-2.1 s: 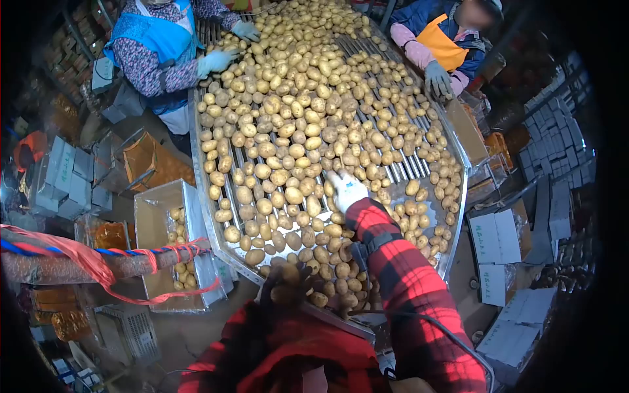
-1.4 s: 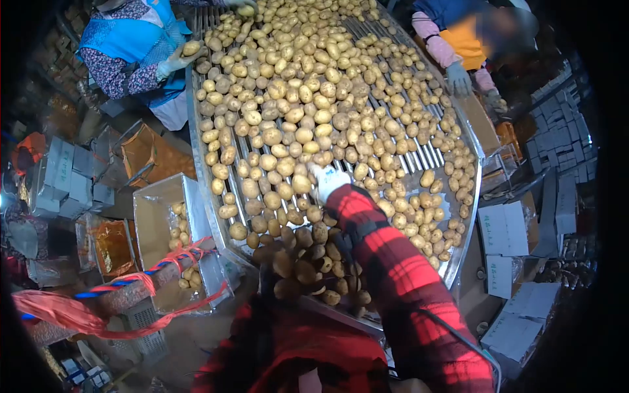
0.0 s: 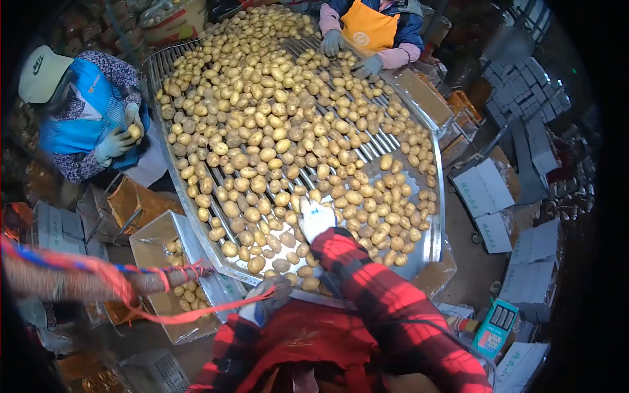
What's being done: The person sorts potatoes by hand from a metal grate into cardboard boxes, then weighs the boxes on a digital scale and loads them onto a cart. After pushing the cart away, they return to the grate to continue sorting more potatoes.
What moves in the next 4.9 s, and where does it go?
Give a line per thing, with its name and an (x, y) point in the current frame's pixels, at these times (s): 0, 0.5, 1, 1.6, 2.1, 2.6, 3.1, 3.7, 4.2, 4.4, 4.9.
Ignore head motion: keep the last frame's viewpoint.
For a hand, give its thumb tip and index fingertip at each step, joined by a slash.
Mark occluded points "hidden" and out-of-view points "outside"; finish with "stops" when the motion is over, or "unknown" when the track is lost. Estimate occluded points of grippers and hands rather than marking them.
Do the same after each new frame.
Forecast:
plastic-lined cardboard box: (434, 273) (434, 273) (434, 273) (434, 273) (434, 273) (434, 273) (434, 273) (434, 273) (426, 282) (415, 278) (406, 283)
handful of three potatoes: hidden hidden (254, 240) (230, 235) (249, 262) (276, 275) (283, 287) (316, 281) (395, 292) (411, 295) (409, 292)
brown potato: hidden hidden hidden hidden (277, 181) (432, 287) hidden hidden hidden hidden hidden
left hand: (267, 284)/(280, 279) (254, 222)/(268, 212) (248, 219)/(256, 211) (229, 224)/(240, 211) (235, 251)/(248, 239) (265, 252)/(285, 259) (268, 268)/(290, 263) (307, 257)/(332, 262) (395, 268)/(410, 277) (417, 273)/(421, 278) (414, 279)/(412, 279)
right hand: (303, 216)/(305, 201) (287, 212)/(277, 193) (263, 177)/(261, 174) (246, 213)/(235, 200) (283, 174)/(270, 177) (439, 278)/(433, 275) (357, 199)/(362, 182) (378, 297)/(390, 279) (408, 311)/(419, 313) (410, 308)/(411, 309) (409, 312)/(411, 309)

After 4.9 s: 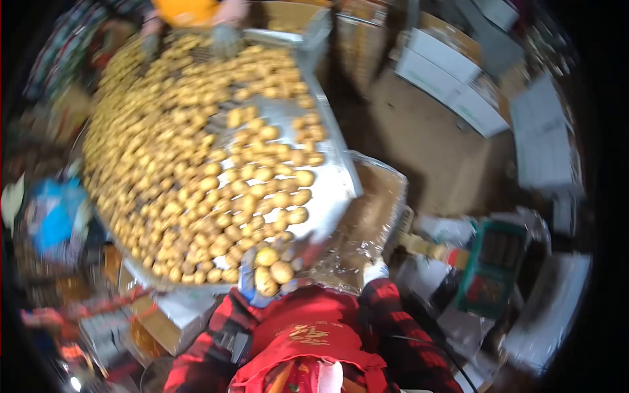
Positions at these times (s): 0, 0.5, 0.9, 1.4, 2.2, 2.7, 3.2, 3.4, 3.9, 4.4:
plastic-lined cardboard box: (360, 224) (368, 212) hidden hidden (374, 218) stops
handful of three potatoes: (271, 270) (190, 332) (144, 353) (102, 295) hidden hidden hidden hidden hidden hidden
left hand: (262, 255)/(284, 248) (168, 321)/(184, 309) (135, 353)/(134, 341) (99, 306)/(105, 292) (187, 311)/(187, 301) (209, 253)/(192, 230) (166, 184)/(156, 172) (149, 155)/(139, 143) (189, 101)/(185, 91) (204, 172)/(200, 145)
right hand: (367, 261)/(372, 255) (303, 255)/(304, 237) (111, 307)/(100, 289) (103, 299)/(102, 285) (152, 324)/(138, 304) (218, 245)/(208, 220) (190, 180)/(178, 160) (215, 117)/(212, 93) (202, 99)/(205, 80) (209, 176)/(213, 148)

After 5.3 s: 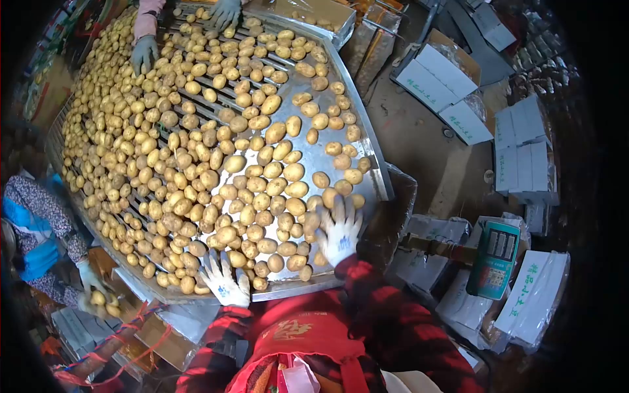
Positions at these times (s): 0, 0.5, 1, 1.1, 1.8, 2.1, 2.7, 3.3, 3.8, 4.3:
yellow potato: hidden hidden hidden hidden hidden hidden hidden (285, 295) (180, 363) hidden
left hand: (240, 270)/(221, 251) (237, 267)/(214, 250) (233, 270)/(215, 254) (231, 280)/(212, 265) (268, 310)/(258, 295) (273, 306)/(264, 290) (282, 286)/(275, 270) (275, 278)/(289, 264) (166, 356)/(162, 347) (178, 345)/(167, 344)
right hand: (317, 231)/(320, 207) (292, 270)/(283, 247) (325, 285)/(323, 265) (371, 262)/(385, 241) (343, 243)/(352, 221) (282, 234)/(274, 210) (285, 168)/(287, 153) (316, 178)/(308, 159) (304, 335)/(288, 326) (290, 230)/(281, 210)

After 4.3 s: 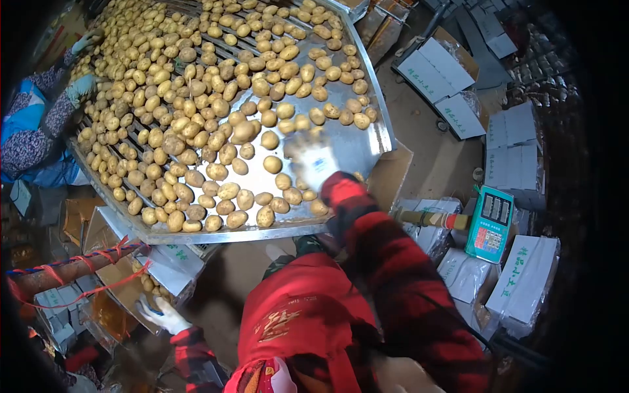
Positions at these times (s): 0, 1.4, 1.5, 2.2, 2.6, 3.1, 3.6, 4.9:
handful of yellow potatoes: hidden hidden (217, 262) (241, 261) (237, 256) (238, 236) (243, 226) (252, 143)
left hand: (155, 295)/(142, 295) (207, 249)/(223, 235) (205, 251)/(214, 241) (239, 242)/(253, 238) (229, 235)/(244, 231) (233, 216)/(245, 213) (236, 204)/(248, 202) (233, 124)/(256, 120)
right hand: (296, 164)/(288, 143) (233, 267)/(221, 243) (241, 256)/(232, 232) (315, 191)/(319, 165) (291, 117)/(302, 96) (328, 182)/(327, 157) (333, 122)/(330, 106) (278, 107)/(282, 96)

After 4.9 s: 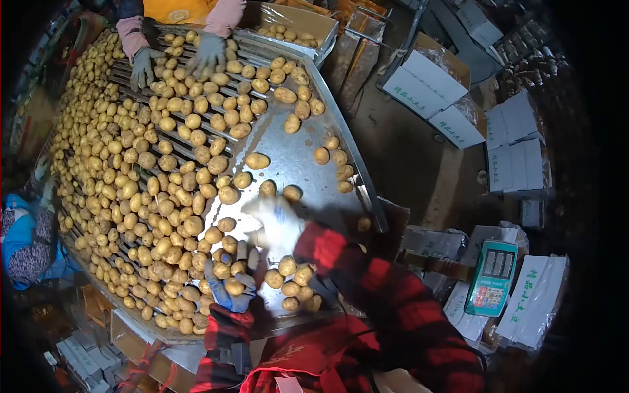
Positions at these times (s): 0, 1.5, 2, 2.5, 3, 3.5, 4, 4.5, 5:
handful of yellow potatoes: (230, 277) (234, 348) (227, 367) (217, 371) (215, 374) (222, 367) (213, 362) (188, 384) outside
small potato: hidden hidden hidden hidden hidden hidden hidden (205, 353) (162, 390)
left hand: (207, 260)/(228, 252) (213, 333)/(226, 327) (207, 355)/(219, 354) (199, 360)/(209, 358) (194, 362)/(205, 362) (201, 353)/(213, 353) (191, 352)/(201, 344) (171, 385)/(175, 365) outside
right hand: (248, 228)/(249, 211) (331, 295)/(331, 275) (245, 315)/(238, 299) (276, 312)/(269, 296) (271, 283)/(264, 267) (229, 197)/(219, 187) (184, 249)/(172, 232) (196, 350)/(196, 346) outside/(161, 390)

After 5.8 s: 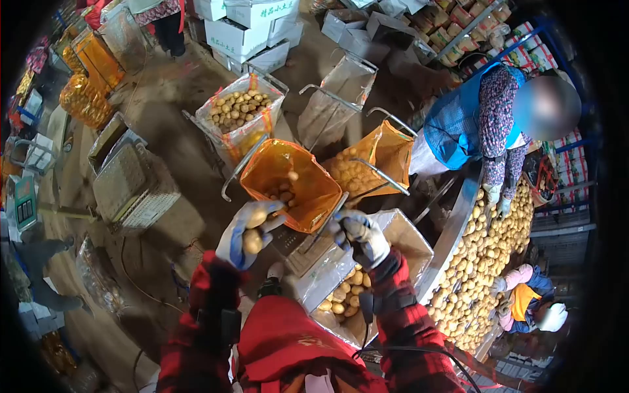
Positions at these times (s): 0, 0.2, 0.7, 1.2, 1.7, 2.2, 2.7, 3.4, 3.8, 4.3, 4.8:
handful of yellow potatoes: (254, 230) (240, 253) (236, 239) (277, 206) (415, 167) hidden hidden hidden hidden hidden hidden
small potato: (352, 230) (346, 249) (257, 110) hidden hidden hidden hidden hidden hidden hidden hidden
left hand: (250, 208)/(269, 202) (236, 237)/(242, 229) (218, 220)/(235, 211) (275, 189)/(289, 182) (407, 155)/(404, 157) outside outside (404, 388)/(408, 386) (400, 390)/(402, 389) outside/(400, 390) (408, 363)/(407, 359)
right hand: (350, 222)/(337, 217) (350, 240)/(339, 235) (277, 122)/(276, 117) (384, 274)/(377, 268) (370, 353)/(372, 344) (374, 374)/(375, 366) (400, 358)/(416, 351) (406, 360)/(419, 354) (398, 388)/(409, 384) (426, 364)/(424, 364) (398, 379)/(409, 372)

